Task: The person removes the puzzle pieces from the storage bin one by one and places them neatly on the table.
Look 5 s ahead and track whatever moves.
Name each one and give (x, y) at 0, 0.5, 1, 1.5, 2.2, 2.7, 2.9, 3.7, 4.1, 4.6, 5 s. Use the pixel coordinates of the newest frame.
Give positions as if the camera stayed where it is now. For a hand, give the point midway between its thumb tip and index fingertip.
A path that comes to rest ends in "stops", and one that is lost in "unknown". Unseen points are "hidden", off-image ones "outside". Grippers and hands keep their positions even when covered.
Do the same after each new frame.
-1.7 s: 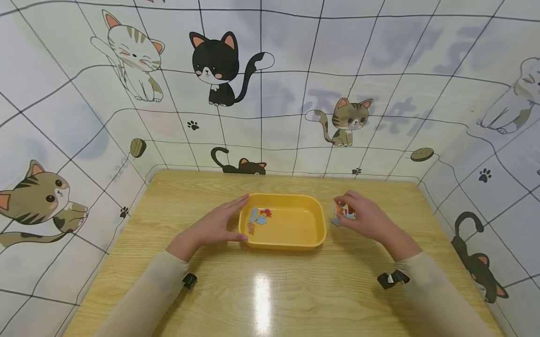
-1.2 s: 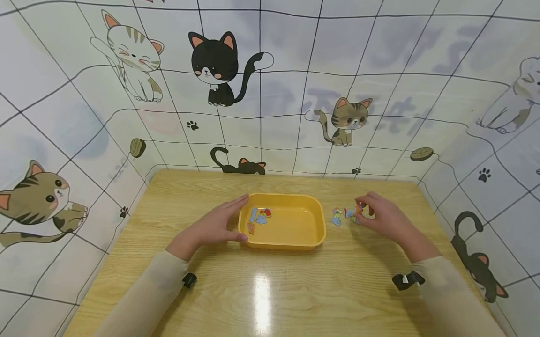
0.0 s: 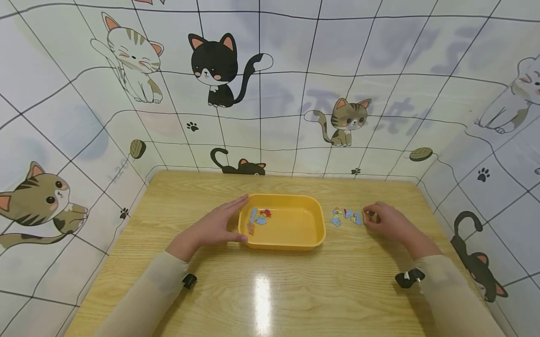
right hand: (368, 217) (367, 219) (366, 218) (366, 219) (362, 212) (338, 205) (324, 206) (283, 216) (272, 217) (262, 221) (263, 222)

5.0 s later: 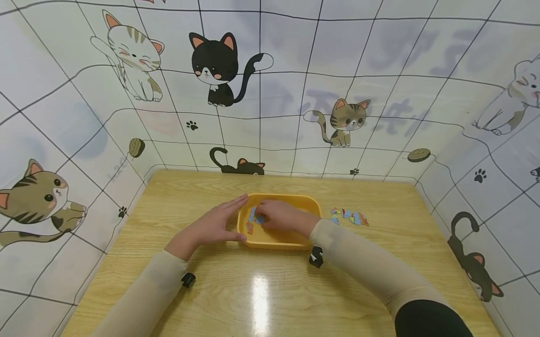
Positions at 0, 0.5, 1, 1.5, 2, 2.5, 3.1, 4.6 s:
wide light blue puzzle piece: (259, 220) (259, 221) (262, 220) (273, 213) (287, 210) (302, 208) (321, 205) (367, 210)
right hand: (262, 221) (262, 221) (266, 221) (277, 213) (291, 210) (305, 210) (325, 208) (372, 210)

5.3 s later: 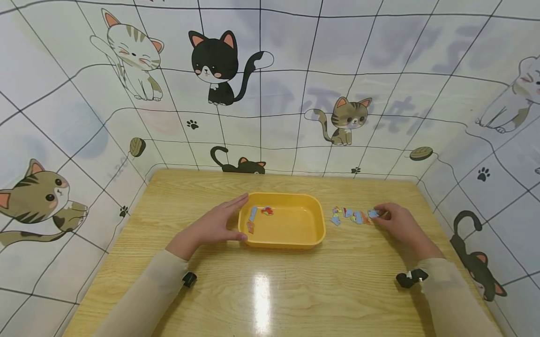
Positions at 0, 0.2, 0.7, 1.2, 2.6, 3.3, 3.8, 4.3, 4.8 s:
right hand: (377, 214) (377, 215) (376, 216) (376, 215) (304, 207) (265, 221) (255, 227) stops

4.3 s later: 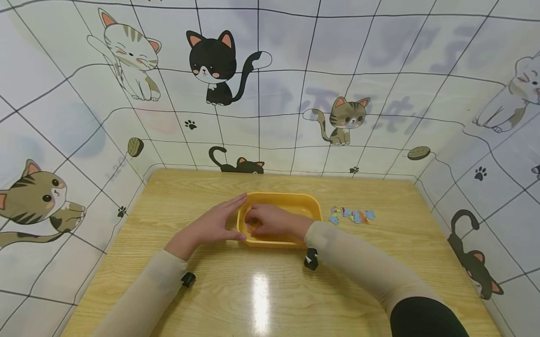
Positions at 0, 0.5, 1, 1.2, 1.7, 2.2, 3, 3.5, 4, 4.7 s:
orange-brown puzzle piece: (250, 227) (250, 226) (256, 225) (261, 222) (279, 214) (310, 206) (347, 204) (370, 208) (382, 212) (380, 217)
right hand: (253, 229) (253, 230) (260, 227) (264, 223) (281, 215) (312, 208) (348, 205) (371, 208) (384, 213) (382, 217)

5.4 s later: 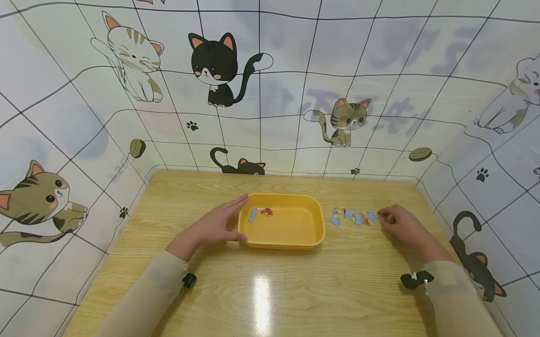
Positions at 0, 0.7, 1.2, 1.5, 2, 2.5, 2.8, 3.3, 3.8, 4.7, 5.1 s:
right hand: (383, 219) (376, 213) (353, 206) (335, 204) (301, 204) (273, 211) (262, 214) (257, 216) stops

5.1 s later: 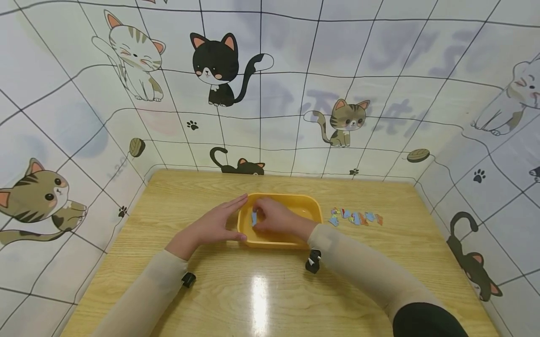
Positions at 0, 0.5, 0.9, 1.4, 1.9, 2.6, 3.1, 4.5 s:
long light blue puzzle piece: (255, 218) (269, 213) (285, 211) (302, 209) (323, 203) (354, 203) (375, 206) (387, 218)
right hand: (257, 219) (272, 215) (287, 212) (305, 210) (325, 205) (357, 205) (378, 207) (390, 220)

